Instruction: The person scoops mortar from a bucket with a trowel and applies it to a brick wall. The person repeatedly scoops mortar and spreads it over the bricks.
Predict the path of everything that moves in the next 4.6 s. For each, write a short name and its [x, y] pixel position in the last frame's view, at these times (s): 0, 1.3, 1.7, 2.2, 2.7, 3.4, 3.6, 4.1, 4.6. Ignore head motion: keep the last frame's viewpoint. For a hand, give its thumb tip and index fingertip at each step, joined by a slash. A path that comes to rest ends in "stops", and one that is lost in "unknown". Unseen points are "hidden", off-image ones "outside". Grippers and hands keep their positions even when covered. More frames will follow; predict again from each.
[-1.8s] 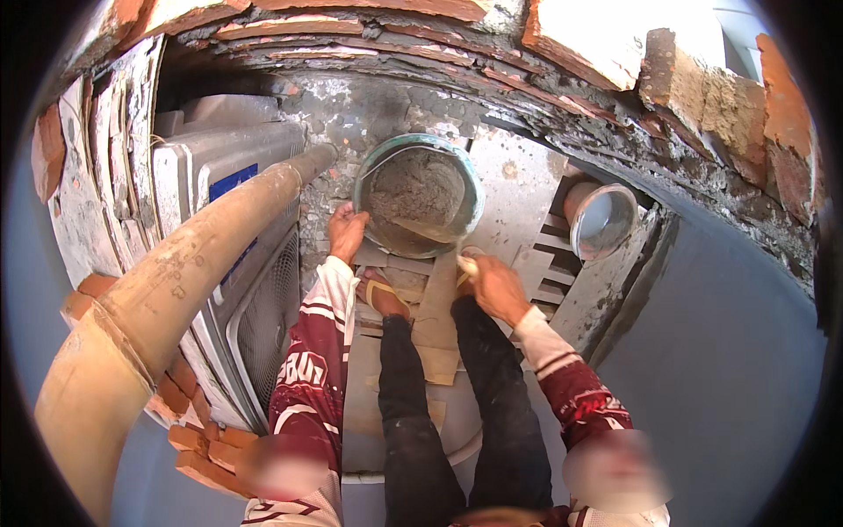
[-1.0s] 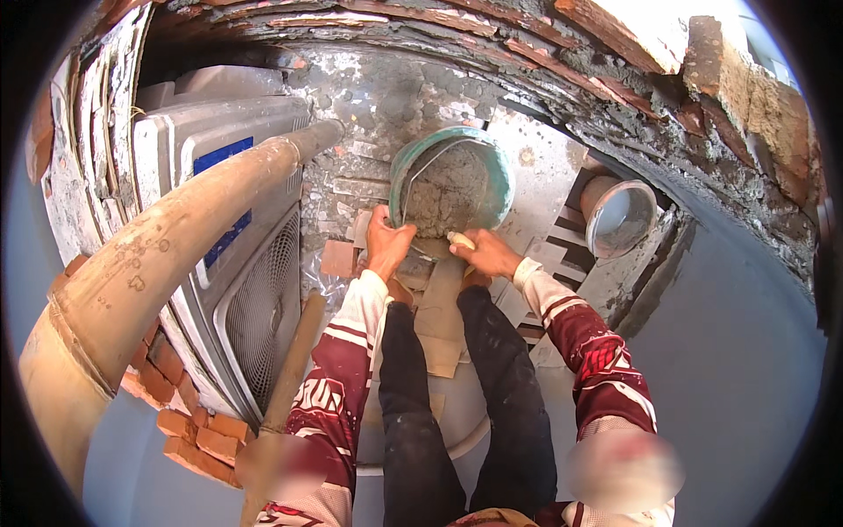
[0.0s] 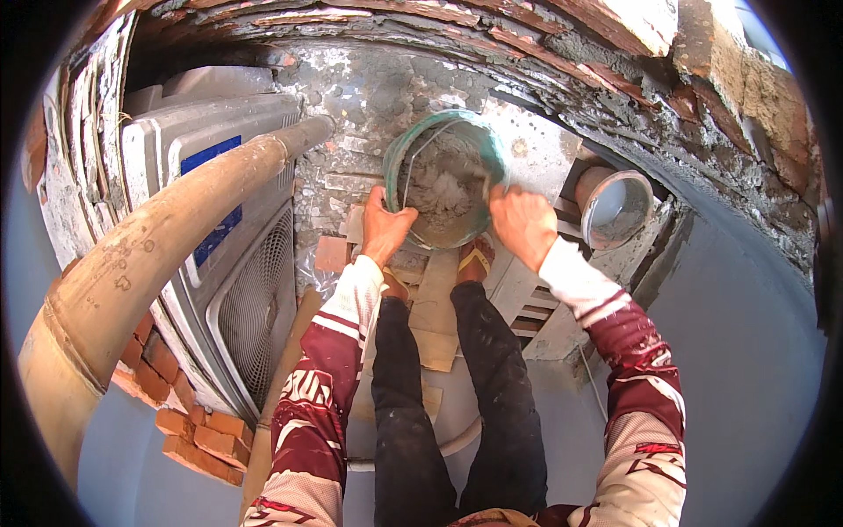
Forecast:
trowel with wooden handle: [486, 188] [458, 211] [477, 201] [432, 215] [465, 197] [459, 220] [437, 217] [462, 192] [505, 179]
right hand: [506, 204]/[512, 198] [469, 210]/[480, 215] [490, 211]/[494, 211] [444, 221]/[436, 238] [467, 203]/[474, 215] [464, 233]/[473, 229] [442, 228]/[448, 240] [465, 196]/[477, 210] [509, 190]/[514, 189]

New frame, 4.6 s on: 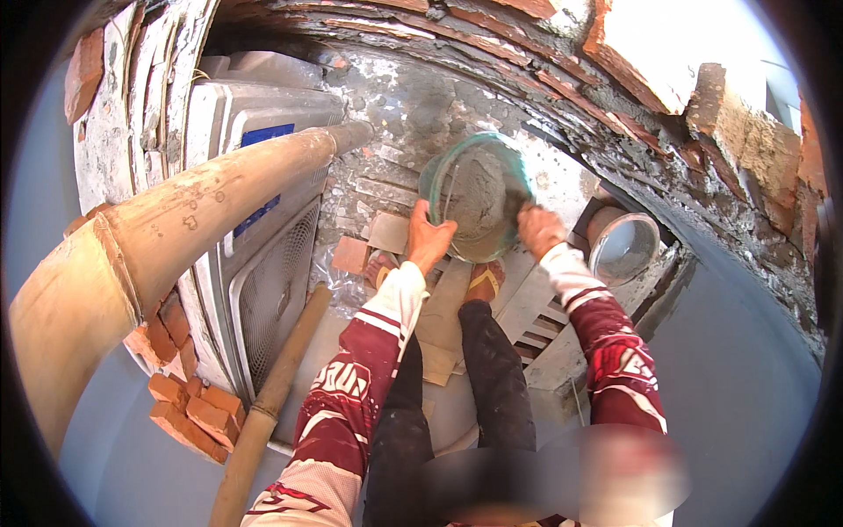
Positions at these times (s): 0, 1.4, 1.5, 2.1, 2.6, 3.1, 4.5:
green mortar bucket: [477, 196] [473, 198] [476, 190] [480, 210] [469, 201] [476, 203] [409, 305]
trowel with wooden handle: [520, 207] [488, 176] [468, 198] [486, 251] [493, 225] [537, 212] [492, 337]
left hand: [446, 219]/[435, 210] [443, 228]/[432, 213] [440, 224]/[432, 212] [444, 238]/[436, 228] [434, 232]/[422, 218] [442, 238]/[432, 228] [351, 351]/[341, 344]
right hand: [523, 218]/[528, 217] [498, 195]/[501, 194] [481, 223]/[486, 218] [487, 256]/[497, 256] [497, 229]/[487, 249] [528, 237]/[536, 236] [508, 363]/[501, 339]

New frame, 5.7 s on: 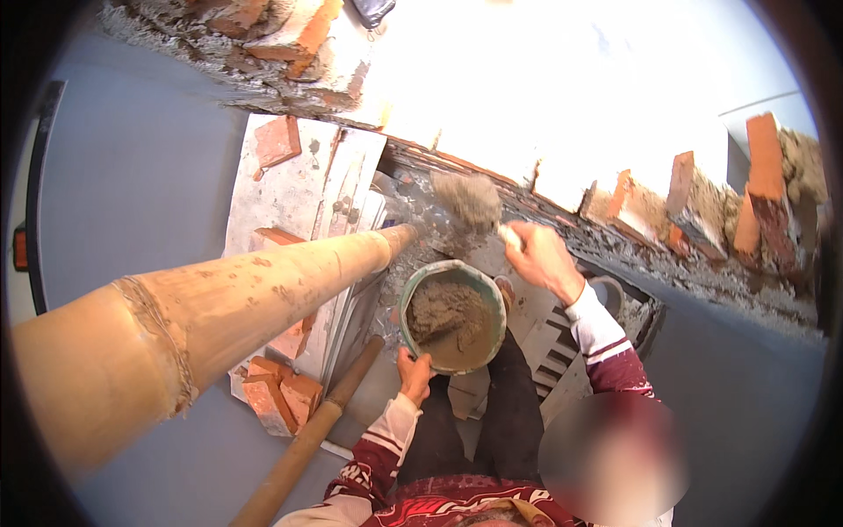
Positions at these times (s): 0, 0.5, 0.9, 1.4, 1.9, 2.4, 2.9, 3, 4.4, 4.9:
green mortar bucket: [452, 316] [455, 343] [459, 320] [462, 304] [463, 306] [458, 304] [451, 323] [449, 339] [456, 327] [445, 357]
trowel with wooden handle: [493, 221] [470, 138] [505, 304] [470, 349] [515, 307] [488, 341] [500, 174] [489, 142] [472, 345] [472, 345]
left hand: [428, 359]/[421, 349] [432, 377]/[424, 372] [434, 356]/[426, 350] [426, 338]/[418, 330] [428, 336]/[424, 328] [422, 335]/[414, 329] [426, 369]/[417, 361] [424, 378]/[415, 373] [426, 380]/[417, 364] [421, 404]/[411, 392]
right hand: [510, 241]/[512, 238] [482, 184]/[485, 164] [501, 330]/[509, 322] [476, 349]/[484, 348] [512, 328]/[519, 319] [494, 353]/[500, 348] [516, 202]/[517, 195] [502, 168]/[504, 158] [503, 185]/[510, 133] [511, 188]/[515, 138]

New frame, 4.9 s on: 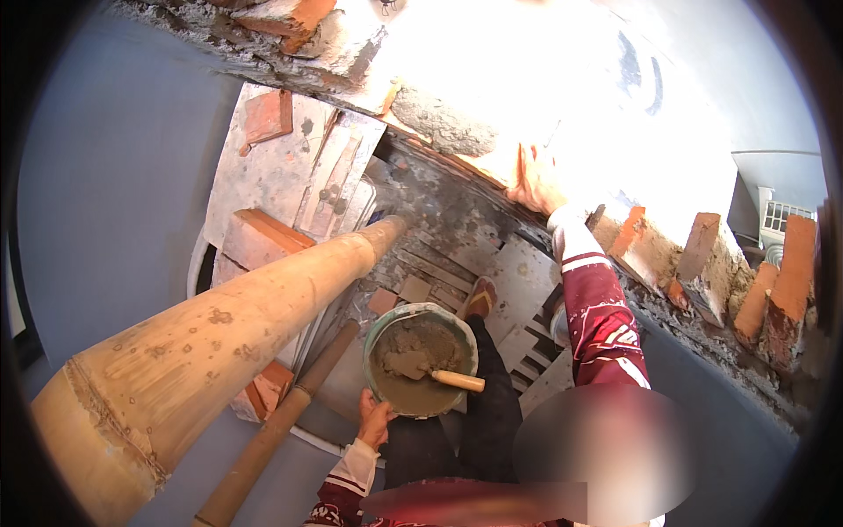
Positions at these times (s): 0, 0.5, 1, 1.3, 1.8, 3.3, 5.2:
green mortar bucket: [420, 360] [428, 347] [444, 342] [443, 342] [448, 321] [433, 354] [427, 359]
trowel with wooden handle: [431, 373] [431, 373] [431, 373] [431, 373] [449, 344] [460, 127] [443, 136]
left hand: [391, 405]/[383, 391] [397, 391]/[389, 381] [409, 389]/[401, 374] [410, 388]/[403, 374] [412, 360]/[403, 351] [406, 398]/[397, 391] [408, 406]/[397, 398]
right hand: [512, 197]/[525, 144] [510, 193]/[530, 143] [512, 185]/[524, 147] [491, 317]/[509, 293] [471, 361]/[478, 345] [465, 158]/[476, 158] [461, 176]/[466, 156]

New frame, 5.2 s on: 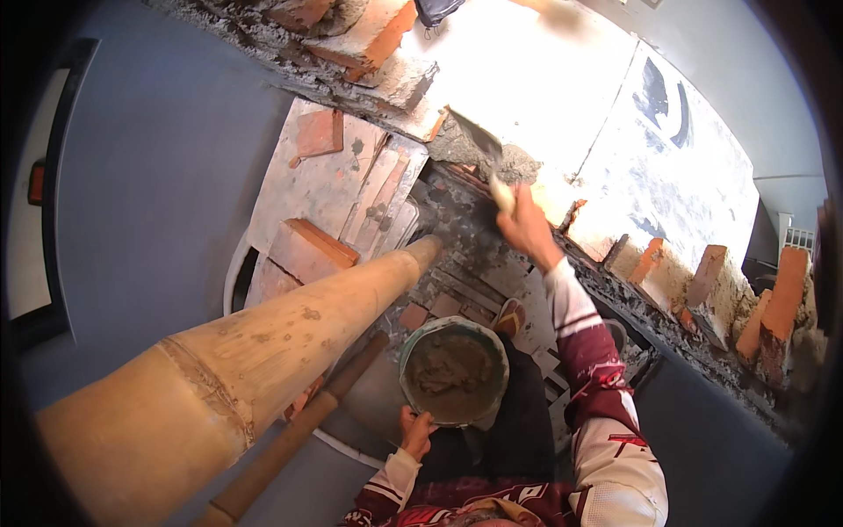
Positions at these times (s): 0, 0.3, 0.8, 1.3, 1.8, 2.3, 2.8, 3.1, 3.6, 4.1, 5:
green mortar bucket: [453, 372] [454, 373] [448, 379] [449, 377] [463, 374] [478, 336] [482, 316] [486, 307] [466, 322] [452, 364] [459, 366]
trowel with wooden handle: [491, 169] [443, 206] [471, 194] [444, 214] [449, 196] [520, 312] [527, 341] [516, 335] [524, 286] [409, 220] [425, 160]
left hand: [431, 414]/[421, 406] [432, 414]/[423, 408] [428, 419]/[418, 415] [431, 420]/[422, 415] [448, 417]/[438, 414] [458, 381]/[448, 375] [449, 348]/[442, 342] [451, 339]/[444, 332] [436, 360]/[428, 354] [425, 401]/[415, 398] [434, 407]/[425, 403]
right hand: [501, 203]/[506, 185] [454, 227]/[460, 218] [477, 214]/[488, 211] [473, 233]/[475, 218] [470, 203]/[476, 206] [528, 330]/[533, 325] [538, 356]/[534, 341] [526, 350]/[530, 341] [541, 305]/[547, 298] [441, 212]/[446, 218] [437, 160]/[456, 179]

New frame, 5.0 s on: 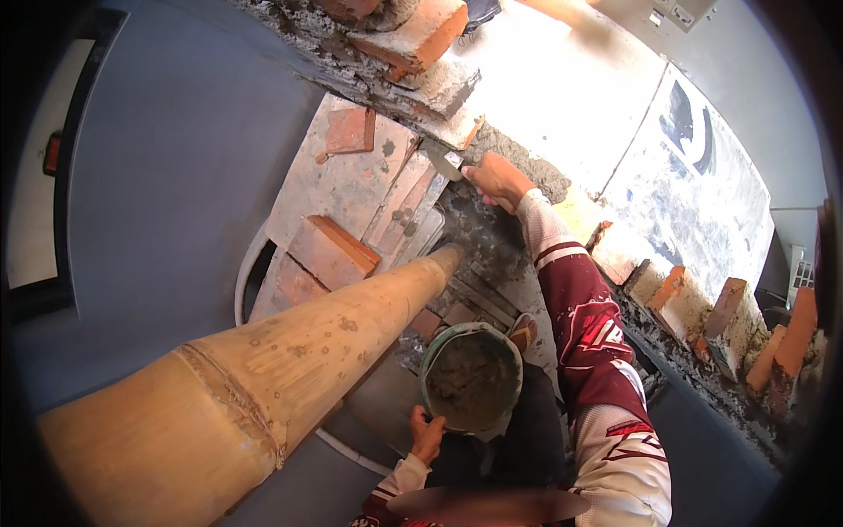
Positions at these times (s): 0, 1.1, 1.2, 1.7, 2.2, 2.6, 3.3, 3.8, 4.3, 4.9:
green mortar bucket: [472, 378] [465, 380] [466, 380] [473, 362] [488, 346] [477, 363] [475, 361] [467, 360] [441, 356] [456, 365]
trowel with wooden handle: [456, 169] [459, 172] [460, 160] [526, 301] [499, 378] [469, 390] [479, 381] [461, 394] [495, 376] [539, 119]
left hand: [443, 417]/[434, 413] [437, 416]/[428, 412] [438, 417]/[429, 413] [447, 397]/[437, 392] [445, 371]/[440, 365] [439, 374]/[435, 365] [429, 371]/[425, 364] [425, 372]/[417, 367] [400, 371]/[389, 364] [415, 397]/[407, 387]
right hand: [468, 171]/[486, 190] [468, 162]/[491, 181] [470, 159]/[493, 180] [544, 311]/[552, 320] [505, 392]/[512, 388] [473, 402]/[480, 397] [481, 407]/[487, 398] [466, 405]/[476, 405] [501, 392]/[503, 401] [545, 155]/[542, 170]

